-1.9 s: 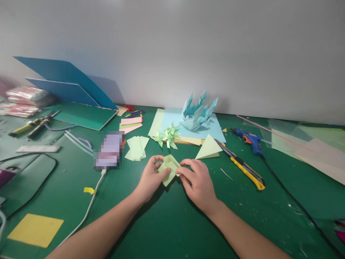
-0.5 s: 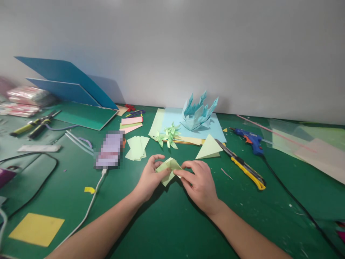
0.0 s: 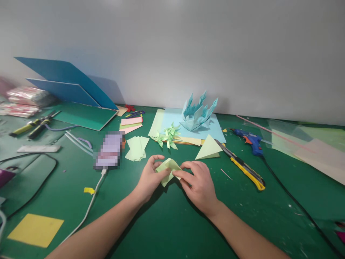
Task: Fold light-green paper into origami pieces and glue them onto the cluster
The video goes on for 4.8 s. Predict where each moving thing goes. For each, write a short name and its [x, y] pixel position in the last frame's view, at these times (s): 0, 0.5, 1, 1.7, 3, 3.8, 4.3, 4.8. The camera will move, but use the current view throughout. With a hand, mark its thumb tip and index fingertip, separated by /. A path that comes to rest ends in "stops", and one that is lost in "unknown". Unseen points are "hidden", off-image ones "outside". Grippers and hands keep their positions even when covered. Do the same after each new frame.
light-green folded origami paper: [169, 170] [170, 170] [169, 168] [171, 171] [173, 180] [179, 188] [178, 171] [180, 171]
left hand: [174, 167]/[163, 159] [172, 170]/[163, 158] [173, 167]/[163, 158] [176, 170]/[165, 160] [175, 164]/[173, 166] [180, 174]/[176, 181] [174, 163]/[174, 168] [178, 172]/[172, 165]
right hand: [182, 173]/[173, 174] [179, 174]/[173, 174] [175, 180]/[176, 166] [179, 170]/[179, 177] [180, 169]/[185, 178] [178, 171]/[184, 180] [177, 180]/[179, 158] [180, 174]/[181, 161]

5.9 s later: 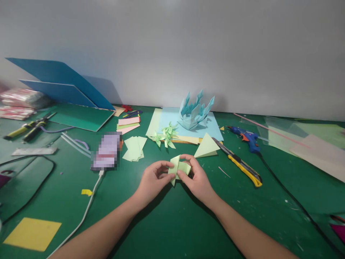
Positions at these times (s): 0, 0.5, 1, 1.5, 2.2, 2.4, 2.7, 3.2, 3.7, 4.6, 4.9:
light-green folded origami paper: [178, 169] [178, 169] [179, 171] [176, 167] [174, 169] [175, 171] [180, 181] [180, 183] [179, 183] [179, 183] [175, 171]
left hand: [176, 175]/[173, 168] [178, 175]/[170, 168] [178, 177]/[178, 170] [174, 174]/[173, 160] [173, 172]/[172, 158] [173, 173]/[173, 167] [176, 179]/[179, 177] [175, 178]/[181, 176] [176, 177]/[181, 177] [174, 176]/[180, 177] [169, 169]/[174, 166]
right hand: [178, 171]/[179, 159] [177, 174]/[178, 159] [178, 175]/[179, 158] [180, 171]/[181, 155] [177, 172]/[176, 162] [178, 171]/[176, 161] [180, 166]/[176, 165] [180, 167]/[176, 163] [179, 169]/[177, 169] [184, 160]/[183, 162] [176, 173]/[180, 161]

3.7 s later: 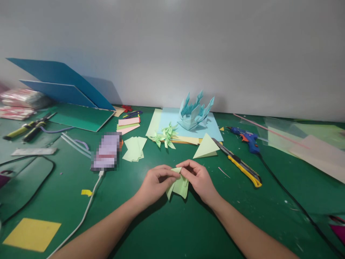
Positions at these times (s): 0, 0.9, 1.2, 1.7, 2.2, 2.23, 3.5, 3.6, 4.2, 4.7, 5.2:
light-green folded origami paper: [179, 183] [179, 184] [175, 171] [175, 170] [173, 175] [173, 175] [174, 177] [173, 177] [172, 177] [167, 167] [166, 168]
left hand: [176, 177]/[181, 178] [173, 176]/[180, 177] [169, 170]/[174, 166] [171, 174]/[174, 161] [169, 169]/[170, 166] [169, 169]/[171, 166] [172, 174]/[172, 167] [173, 174]/[169, 165] [174, 174]/[166, 160] [169, 163]/[165, 160] [169, 162]/[165, 165]
right hand: [179, 169]/[177, 169] [184, 160]/[183, 162] [176, 173]/[180, 161] [182, 170]/[177, 164] [178, 175]/[170, 174] [178, 175]/[171, 174] [177, 171]/[177, 172] [177, 172]/[177, 172] [180, 173]/[184, 164] [174, 176]/[174, 170] [176, 171]/[176, 172]

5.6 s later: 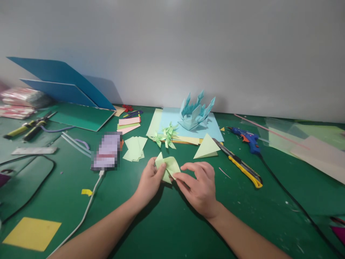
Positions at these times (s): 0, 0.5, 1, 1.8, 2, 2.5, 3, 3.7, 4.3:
left hand: [170, 162]/[165, 162] [173, 164]/[168, 163] [173, 164]/[169, 163] [175, 169]/[171, 163] [175, 171]/[171, 164] [176, 170]/[171, 165] [175, 170]/[169, 161] [174, 167]/[173, 166] [179, 175]/[172, 167]
right hand: [178, 174]/[174, 176] [177, 170]/[176, 170] [175, 176]/[172, 180] [172, 178]/[173, 183] [172, 179]/[173, 183] [170, 181]/[172, 183] [168, 181]/[177, 182] [177, 170]/[176, 173] [177, 170]/[181, 177]

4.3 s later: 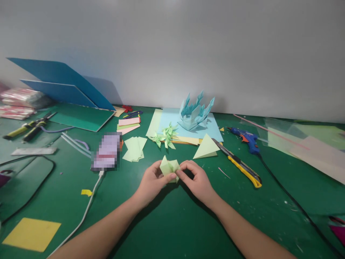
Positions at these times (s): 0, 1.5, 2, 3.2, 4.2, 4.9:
light-green folded origami paper: [170, 168] [173, 171] [174, 171] [173, 175] [165, 181] [168, 181]
left hand: [179, 175]/[172, 167] [174, 171]/[173, 163] [176, 175]/[174, 165] [171, 173]/[173, 168] [154, 179]/[158, 185] [159, 182]/[159, 189]
right hand: [177, 170]/[181, 177] [178, 172]/[179, 160] [178, 171]/[176, 166] [177, 170]/[176, 171] [180, 180]/[170, 188] [184, 182]/[178, 182]

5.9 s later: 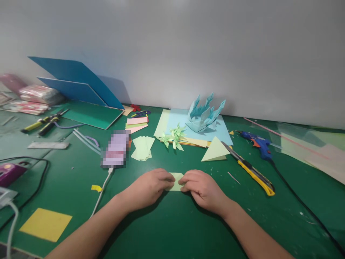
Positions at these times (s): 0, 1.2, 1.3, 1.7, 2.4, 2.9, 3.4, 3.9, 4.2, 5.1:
left hand: [165, 184]/[176, 191] [172, 198]/[170, 187] [172, 196]/[169, 187] [171, 186]/[168, 190] [167, 183]/[166, 187] [166, 181]/[165, 186] [166, 182]/[166, 185] [165, 181]/[170, 182] [164, 181]/[169, 184] [170, 183]/[168, 186]
right hand: [190, 185]/[181, 196] [175, 192]/[175, 188] [177, 190]/[175, 190] [177, 190]/[175, 191] [178, 180]/[179, 187] [179, 182]/[180, 186] [179, 181]/[181, 187] [179, 180]/[181, 186] [182, 180]/[181, 186] [181, 176]/[176, 172]

